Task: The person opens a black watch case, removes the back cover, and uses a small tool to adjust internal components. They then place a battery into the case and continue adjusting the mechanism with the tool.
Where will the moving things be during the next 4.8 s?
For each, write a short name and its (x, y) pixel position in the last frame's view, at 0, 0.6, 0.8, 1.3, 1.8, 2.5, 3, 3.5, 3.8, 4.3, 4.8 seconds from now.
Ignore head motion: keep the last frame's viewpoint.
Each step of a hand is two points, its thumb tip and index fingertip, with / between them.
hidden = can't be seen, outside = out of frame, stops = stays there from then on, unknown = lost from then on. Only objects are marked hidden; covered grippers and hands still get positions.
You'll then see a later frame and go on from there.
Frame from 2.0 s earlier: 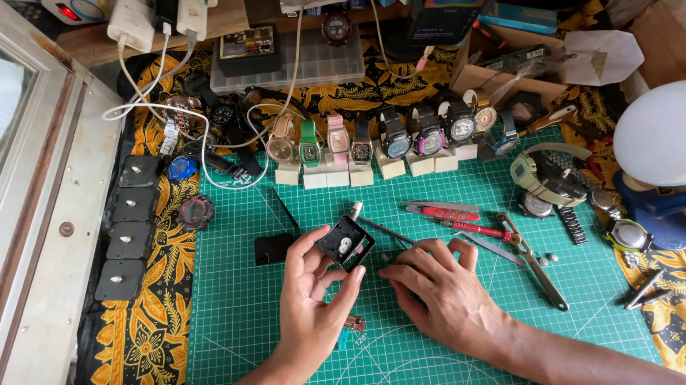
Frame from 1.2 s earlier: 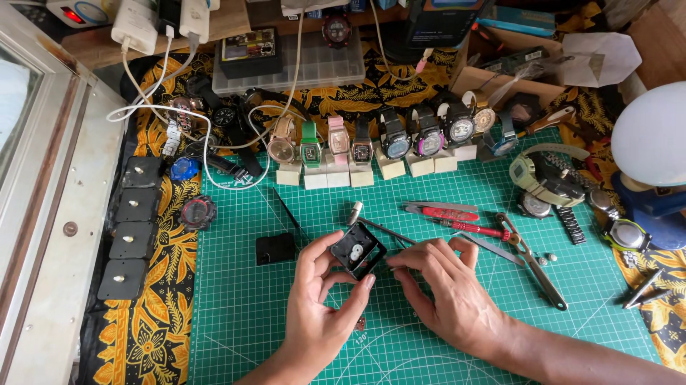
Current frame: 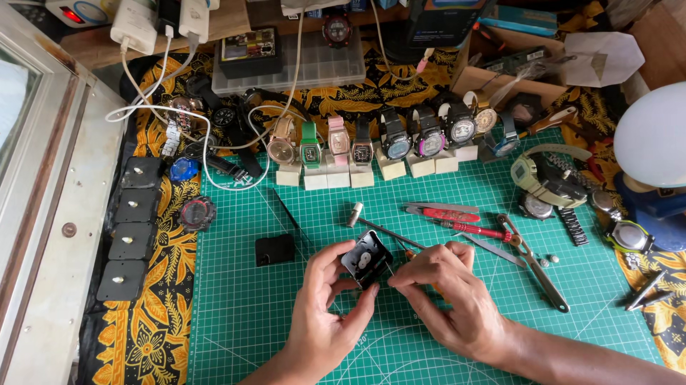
black square clock movement case: (367, 259) (366, 263) (367, 265) (369, 268) (368, 270) (366, 273) (365, 272) (367, 271) (371, 269) stops
left hand: (375, 294)/(353, 246) (375, 296)/(355, 248) (375, 298)/(357, 248) (375, 300)/(365, 250) (363, 285)/(364, 257) (364, 285)/(363, 261) (363, 284)/(361, 256) (368, 289)/(363, 255) (381, 301)/(367, 251) stops

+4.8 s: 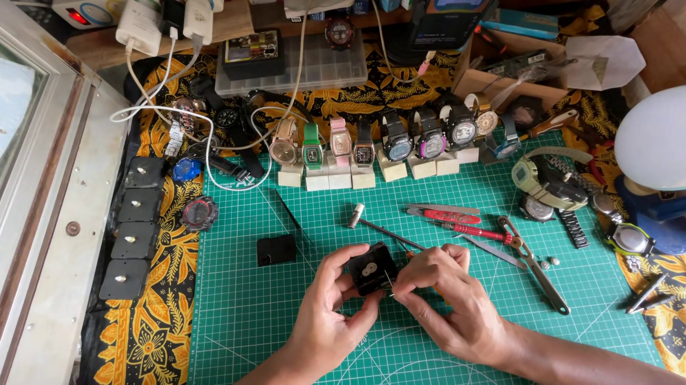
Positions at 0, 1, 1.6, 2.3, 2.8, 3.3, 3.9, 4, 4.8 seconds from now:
small white gear with shaft: (389, 280) (388, 282) (389, 284) (396, 289) (393, 293) (391, 296) stops

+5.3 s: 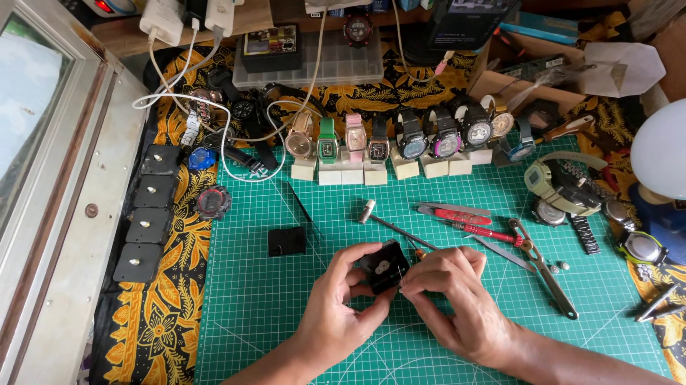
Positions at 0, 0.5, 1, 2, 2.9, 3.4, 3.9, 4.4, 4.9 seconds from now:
black square clock movement case: (385, 267) (384, 267) (384, 266) (334, 239) (374, 257) (383, 265) (391, 269) (391, 269) (386, 265)
small white gear with shaft: (401, 282) (403, 279) (403, 276) (403, 256) (386, 266) (385, 268) (387, 271) (387, 271) (384, 265)
left hand: (393, 299)/(382, 248) (394, 298)/(380, 248) (392, 296)/(377, 248) (354, 263)/(321, 225) (381, 284)/(368, 240) (387, 294)/(384, 250) (395, 297)/(388, 252) (395, 300)/(390, 251) (393, 298)/(383, 246)
right hand: (411, 296)/(407, 291) (415, 290)/(411, 285) (413, 286)/(409, 278) (415, 265)/(403, 253) (401, 275)/(395, 268) (400, 275)/(395, 268) (397, 277)/(397, 269) (398, 283)/(399, 269) (396, 284)/(393, 270)

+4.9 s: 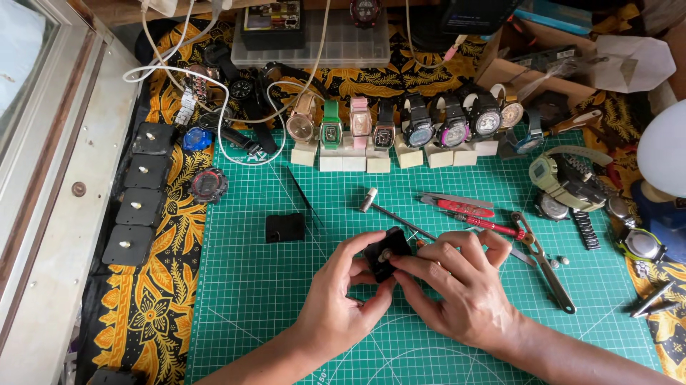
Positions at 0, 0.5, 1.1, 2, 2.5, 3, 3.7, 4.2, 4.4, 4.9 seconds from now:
black square clock movement case: (388, 255) (388, 254) (389, 255) (378, 247) (366, 238) (370, 241) (373, 242) (373, 242) (365, 237) (354, 235)
small white gear with shaft: (386, 255) (384, 256) (381, 252) (377, 247) (365, 238) (369, 241) (372, 242) (372, 242) (365, 237) (354, 235)
left hand: (394, 288)/(385, 235) (393, 286)/(384, 235) (393, 286)/(384, 236) (390, 279)/(373, 228) (379, 266)/(358, 219) (382, 269)/(363, 222) (384, 272)/(367, 225) (383, 271)/(365, 224) (378, 265)/(356, 219) (370, 265)/(340, 218)
right hand: (398, 274)/(395, 259) (400, 272)/(393, 253) (398, 281)/(387, 253) (407, 273)/(406, 257) (405, 265)/(399, 250) (408, 255)/(410, 249) (411, 255)/(403, 243) (410, 259)/(405, 252) (409, 260)/(397, 246) (403, 268)/(394, 250)

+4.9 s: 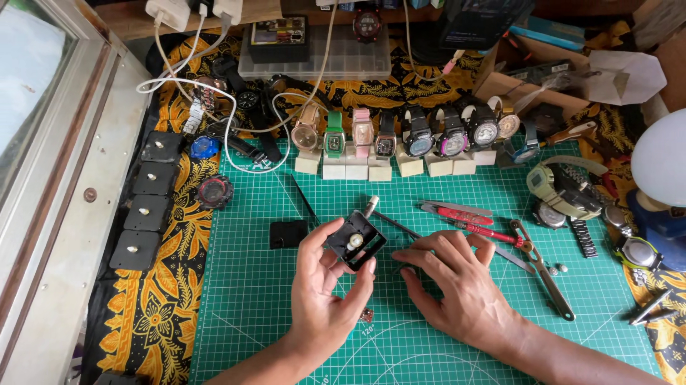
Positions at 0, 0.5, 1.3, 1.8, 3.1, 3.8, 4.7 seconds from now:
black square clock movement case: (356, 241) (361, 262) (378, 282) (368, 261) (394, 262) (343, 223) (364, 234)
black plastic back cover: (288, 234) (288, 234) (288, 228) (383, 204) (407, 242) (423, 217) (421, 216)
small white gear with shaft: (356, 241) (361, 261) (377, 281) (367, 261) hidden (343, 224) (364, 234)
left hand: (372, 271)/(342, 225) (378, 294)/(339, 242) (391, 313)/(356, 265) (382, 294)/(350, 237) (398, 302)/(376, 229) (354, 251)/(327, 205) (376, 270)/(353, 218)
right hand: (404, 274)/(395, 257) (377, 282)/(366, 261) (290, 253)/(289, 216) (393, 227)/(382, 186) (434, 258)/(423, 222) (435, 241)/(419, 217) (406, 272)/(405, 259)

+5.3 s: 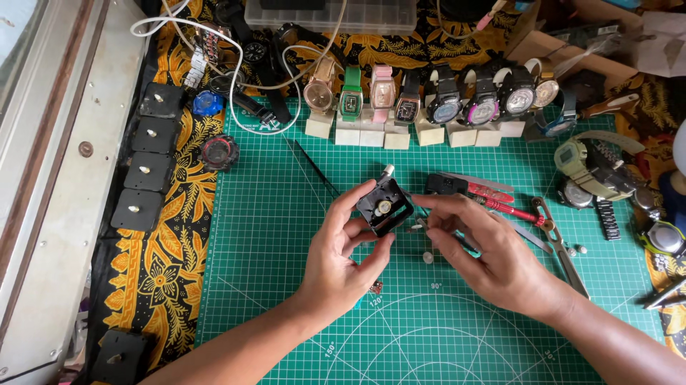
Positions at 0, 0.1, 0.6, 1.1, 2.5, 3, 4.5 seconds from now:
black square clock movement case: (385, 206) (387, 209) (393, 212) (394, 214) (403, 222) (403, 220) (405, 227)
small white gear with shaft: (385, 206) (387, 209) (392, 212) (392, 214) (400, 222) (402, 220) (404, 225)
left hand: (393, 243)/(373, 185) (394, 245)/(378, 188) (399, 247)/(384, 191) (399, 248)/(386, 192) (407, 256)/(398, 197) (408, 257)/(398, 196) (410, 262)/(402, 199)
right hand: (437, 235)/(417, 199) (437, 235)/(412, 206) (443, 230)/(438, 218) (446, 231)/(437, 210) (425, 241)/(421, 225) (427, 256)/(411, 238) (414, 245)/(414, 235)

